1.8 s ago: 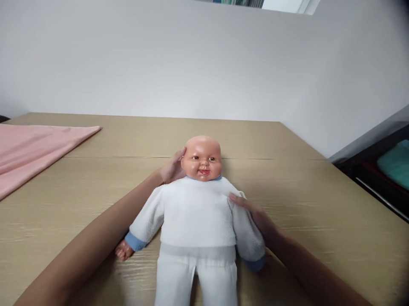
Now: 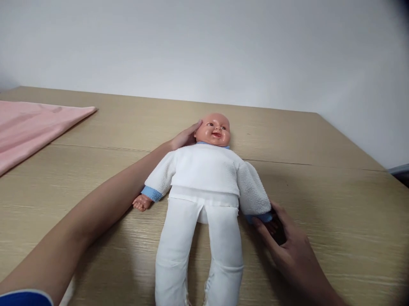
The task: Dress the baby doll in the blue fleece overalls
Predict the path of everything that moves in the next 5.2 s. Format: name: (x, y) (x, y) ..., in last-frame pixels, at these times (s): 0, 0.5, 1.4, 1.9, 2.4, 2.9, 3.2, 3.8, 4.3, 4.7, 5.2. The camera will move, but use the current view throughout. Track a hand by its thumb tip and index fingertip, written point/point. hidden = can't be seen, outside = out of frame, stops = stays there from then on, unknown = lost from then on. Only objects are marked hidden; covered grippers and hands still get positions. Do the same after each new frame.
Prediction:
baby doll: (204, 190) (205, 189) (203, 211) stops
right hand: (255, 219)/(257, 203) (255, 218)/(256, 201) outside outside unknown

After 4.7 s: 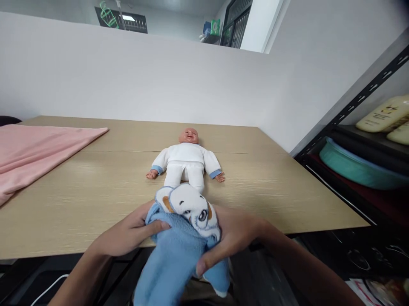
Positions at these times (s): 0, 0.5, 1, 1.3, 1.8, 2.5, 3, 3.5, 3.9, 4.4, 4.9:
blue fleece overalls: (182, 241) (175, 247) (173, 242) (172, 233) (177, 227) (176, 216) (181, 198) (185, 196) (190, 197) (197, 199) (197, 200)
left hand: (170, 223)/(177, 216) (160, 217)/(174, 208) (167, 251)/(168, 240) (158, 219)/(160, 213) (160, 226)/(162, 212) (162, 212)/(164, 201) (165, 200)/(170, 194) (159, 181)/(161, 182) (189, 181)/(186, 179) (195, 188)/(200, 188) (192, 198)/(196, 200)
right hand: (197, 274)/(174, 229) (187, 241)/(167, 214) (171, 239)/(159, 218) (175, 218)/(169, 211) (181, 224)/(173, 212) (182, 215)/(175, 197) (177, 208)/(177, 196) (199, 185)/(191, 178) (199, 187)/(197, 190) (207, 204)/(202, 200) (212, 216)/(203, 211)

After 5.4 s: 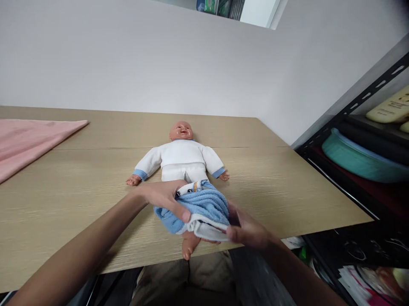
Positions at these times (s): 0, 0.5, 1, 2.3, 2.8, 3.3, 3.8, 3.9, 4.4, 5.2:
blue fleece overalls: (197, 211) (199, 213) (211, 222) (196, 208) (194, 206) (190, 199) (185, 182) (184, 184) (185, 185) (188, 184)
left hand: (191, 223)/(195, 213) (209, 215)/(206, 214) (198, 217)/(206, 206) (207, 223)/(202, 212) (172, 214)/(167, 204) (172, 198)/(169, 193) (170, 165)/(164, 171) (168, 164)/(163, 169) (163, 179)/(163, 173) (164, 161)/(167, 164)
right hand: (216, 232)/(196, 211) (216, 218)/(212, 203) (222, 235)/(223, 222) (217, 217)/(211, 201) (214, 177)/(212, 181) (205, 173)/(206, 175) (198, 156)/(198, 159) (198, 156)/(198, 159) (205, 169)/(208, 174) (207, 166)/(206, 166)

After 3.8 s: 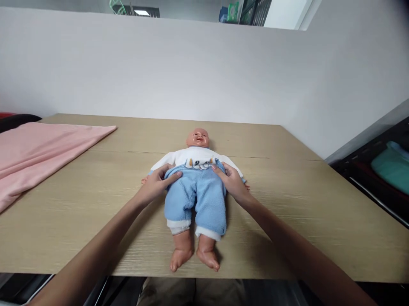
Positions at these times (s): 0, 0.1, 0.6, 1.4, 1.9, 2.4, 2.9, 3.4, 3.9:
left hand: (183, 173)/(177, 178) (181, 172)/(176, 176) (175, 186)/(176, 181) (178, 169)/(181, 172) (185, 163)/(184, 167) (178, 166)/(183, 163) (179, 162)/(183, 163) (173, 157)/(174, 159) (173, 160)/(177, 161)
right hand: (212, 166)/(212, 168) (212, 166)/(212, 169) (219, 180)/(222, 186) (221, 177)/(220, 176) (212, 160)/(214, 164) (226, 166)/(221, 166) (230, 161)/(231, 167) (195, 147)/(194, 147) (169, 161)/(163, 160)

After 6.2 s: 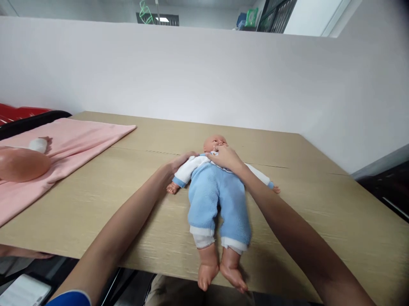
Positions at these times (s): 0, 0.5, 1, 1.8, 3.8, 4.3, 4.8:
left hand: (200, 154)/(201, 157) (199, 165)/(197, 159) (198, 163)/(196, 159) (251, 172)/(249, 170) (234, 157)/(237, 155) (236, 158)/(238, 155) (201, 159)/(200, 157)
right hand: (207, 154)/(212, 155) (219, 153)/(221, 149) (241, 171)/(239, 174) (268, 177)/(277, 167) (235, 156)/(235, 157) (258, 177)/(248, 164) (257, 176)/(250, 162)

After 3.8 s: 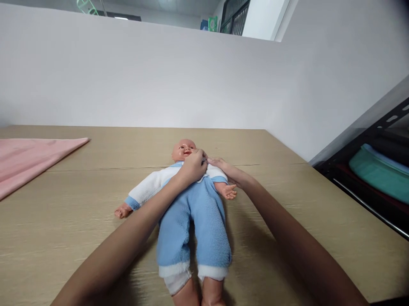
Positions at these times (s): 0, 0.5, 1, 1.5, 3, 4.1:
left hand: (203, 162)/(207, 160) (205, 163)/(207, 160) (165, 171)/(165, 168) (172, 182)/(165, 189) (161, 302)/(151, 267) (173, 172)/(175, 170)
right hand: (204, 162)/(205, 161) (229, 180)/(219, 167) (228, 179)/(220, 164) (218, 178)/(218, 182) (228, 286)/(223, 267) (223, 189)/(219, 175)

